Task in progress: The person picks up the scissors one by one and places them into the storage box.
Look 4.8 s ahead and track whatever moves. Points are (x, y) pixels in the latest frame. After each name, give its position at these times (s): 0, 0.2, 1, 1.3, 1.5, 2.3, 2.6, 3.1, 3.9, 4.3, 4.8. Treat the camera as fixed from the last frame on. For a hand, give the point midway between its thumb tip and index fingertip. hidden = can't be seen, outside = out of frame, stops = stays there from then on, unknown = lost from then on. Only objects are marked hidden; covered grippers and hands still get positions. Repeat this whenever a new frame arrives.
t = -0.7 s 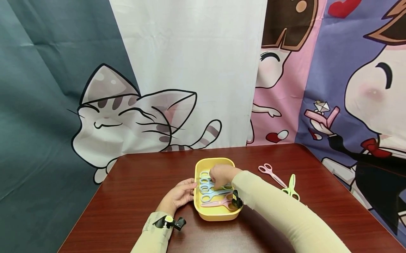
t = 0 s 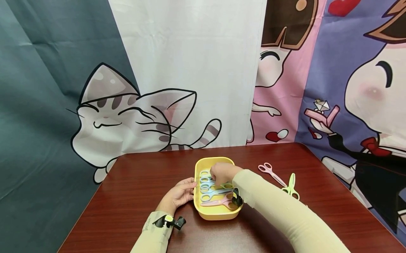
light green scissors: (291, 188) (291, 188) (291, 188) (291, 188) (291, 188) (291, 188) (291, 188) (294, 188) (272, 164) (236, 164) (222, 182)
right hand: (217, 184) (216, 183) (216, 183) (215, 183) (214, 179) (279, 166) (292, 179) (293, 183) (269, 162) (232, 164) (215, 185)

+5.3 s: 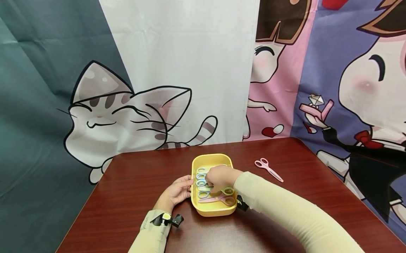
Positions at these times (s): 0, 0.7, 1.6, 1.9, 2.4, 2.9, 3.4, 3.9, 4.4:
pink scissors: (268, 169) (268, 169) (268, 169) (268, 169) (269, 170) (258, 160) (224, 167) (212, 193) hidden
right hand: (213, 190) (214, 189) (243, 155) (263, 162) (272, 172) (259, 164) (227, 171) (216, 195) unknown

